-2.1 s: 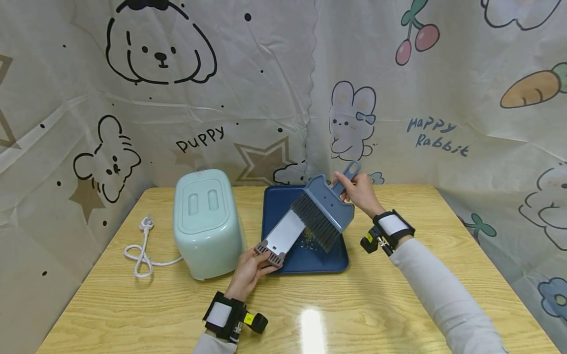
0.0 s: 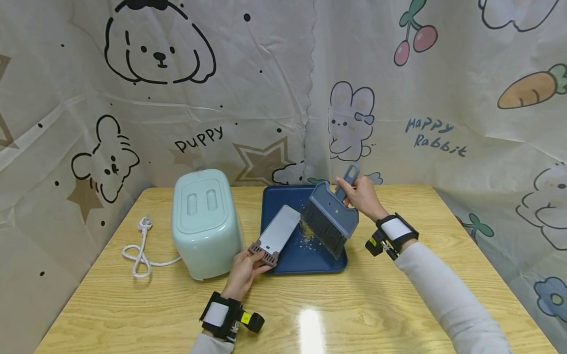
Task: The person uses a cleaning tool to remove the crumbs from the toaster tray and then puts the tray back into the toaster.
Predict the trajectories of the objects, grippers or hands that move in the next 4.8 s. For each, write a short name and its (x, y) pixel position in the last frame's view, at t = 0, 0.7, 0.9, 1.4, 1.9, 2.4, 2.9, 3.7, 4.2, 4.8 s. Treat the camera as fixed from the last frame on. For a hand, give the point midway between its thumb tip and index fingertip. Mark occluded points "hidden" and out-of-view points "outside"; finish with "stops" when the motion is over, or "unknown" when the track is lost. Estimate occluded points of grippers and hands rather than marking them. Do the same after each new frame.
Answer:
blue-grey hand brush: (332, 212) (328, 212) (318, 215) (310, 222) (314, 219) (324, 210) (327, 208) (332, 211) stops
silver toaster crumb tray: (277, 234) (277, 234) (278, 241) (277, 247) (279, 243) (282, 237) stops
right hand: (329, 185) (331, 183) (321, 187) (310, 196) (314, 196) (325, 190) (329, 189) (334, 192) stops

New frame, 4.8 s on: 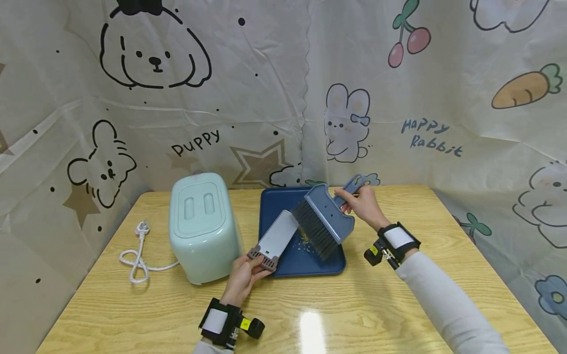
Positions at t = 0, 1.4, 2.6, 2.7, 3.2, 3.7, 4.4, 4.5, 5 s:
blue-grey hand brush: (328, 215) (324, 222) (327, 216) (327, 216) (325, 213) (311, 224) (329, 214) (329, 214) (332, 218)
silver toaster crumb tray: (276, 239) (277, 241) (276, 242) (276, 242) (277, 241) (277, 251) (283, 242) stops
right hand: (329, 194) (326, 203) (328, 197) (327, 197) (328, 194) (314, 200) (333, 194) stops

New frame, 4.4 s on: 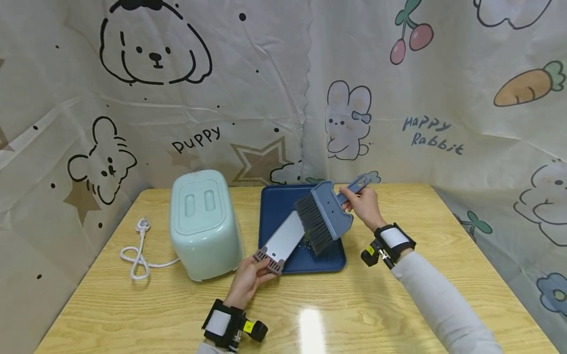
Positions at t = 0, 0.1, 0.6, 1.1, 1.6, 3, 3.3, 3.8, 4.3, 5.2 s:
blue-grey hand brush: (330, 211) (330, 212) (333, 216) (337, 218) (336, 220) (392, 235) (392, 235) (384, 234) (378, 229) (375, 222)
right hand: (333, 192) (334, 191) (337, 194) (341, 197) (342, 200) (401, 237) (403, 247) (392, 257) (383, 259) (379, 248)

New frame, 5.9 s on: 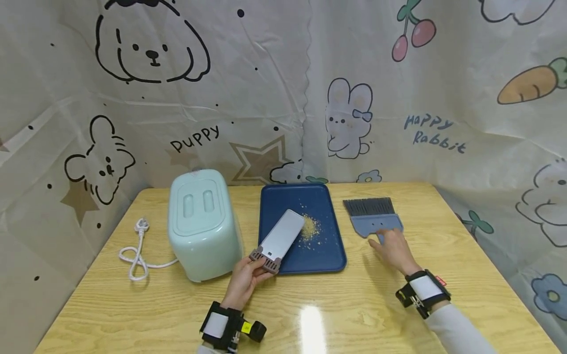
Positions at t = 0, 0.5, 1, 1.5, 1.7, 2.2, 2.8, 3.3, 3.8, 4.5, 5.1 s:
silver toaster crumb tray: (280, 239) (286, 235) (290, 234) (295, 229) (296, 228) (299, 226) (301, 226) (303, 225) (302, 223) (303, 224) (316, 239)
left hand: (260, 251) (265, 247) (270, 246) (276, 244) (280, 245) (284, 245) (288, 247) (293, 250) (299, 251) (308, 257) (277, 259)
right hand: (363, 236) (316, 244) (294, 251) (288, 247) (287, 245) (291, 242) (296, 243) (301, 243) (306, 242) (312, 240) (332, 246)

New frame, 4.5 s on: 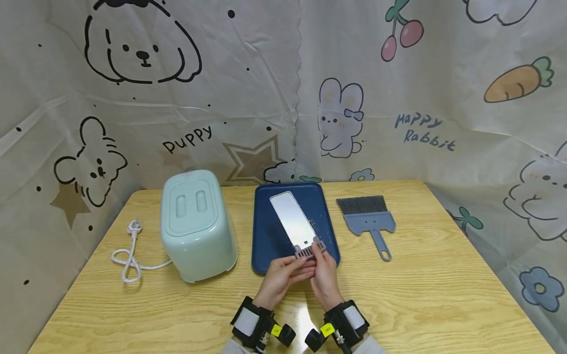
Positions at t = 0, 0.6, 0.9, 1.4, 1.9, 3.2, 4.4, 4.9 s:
silver toaster crumb tray: (296, 223) (310, 237) (309, 252) (283, 275) (257, 297) (235, 309) (226, 305) (221, 304)
left hand: (301, 255) (271, 258) (241, 262) (175, 265) (172, 236) stops
right hand: (305, 239) (325, 244) (324, 257) (295, 283) (269, 306) (249, 320) (235, 313) (228, 314)

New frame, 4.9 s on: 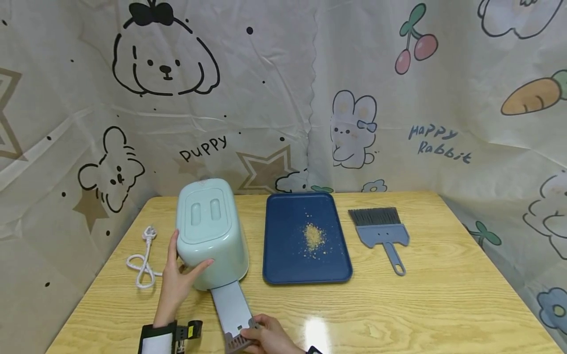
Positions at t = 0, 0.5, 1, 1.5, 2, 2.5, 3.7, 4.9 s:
silver toaster crumb tray: (233, 312) (230, 311) (231, 310) (228, 308) (226, 306) (225, 302) (224, 296) (224, 291)
right hand: (240, 322) (236, 321) (233, 325) (229, 318) (225, 313) (223, 305) (222, 291) (235, 279)

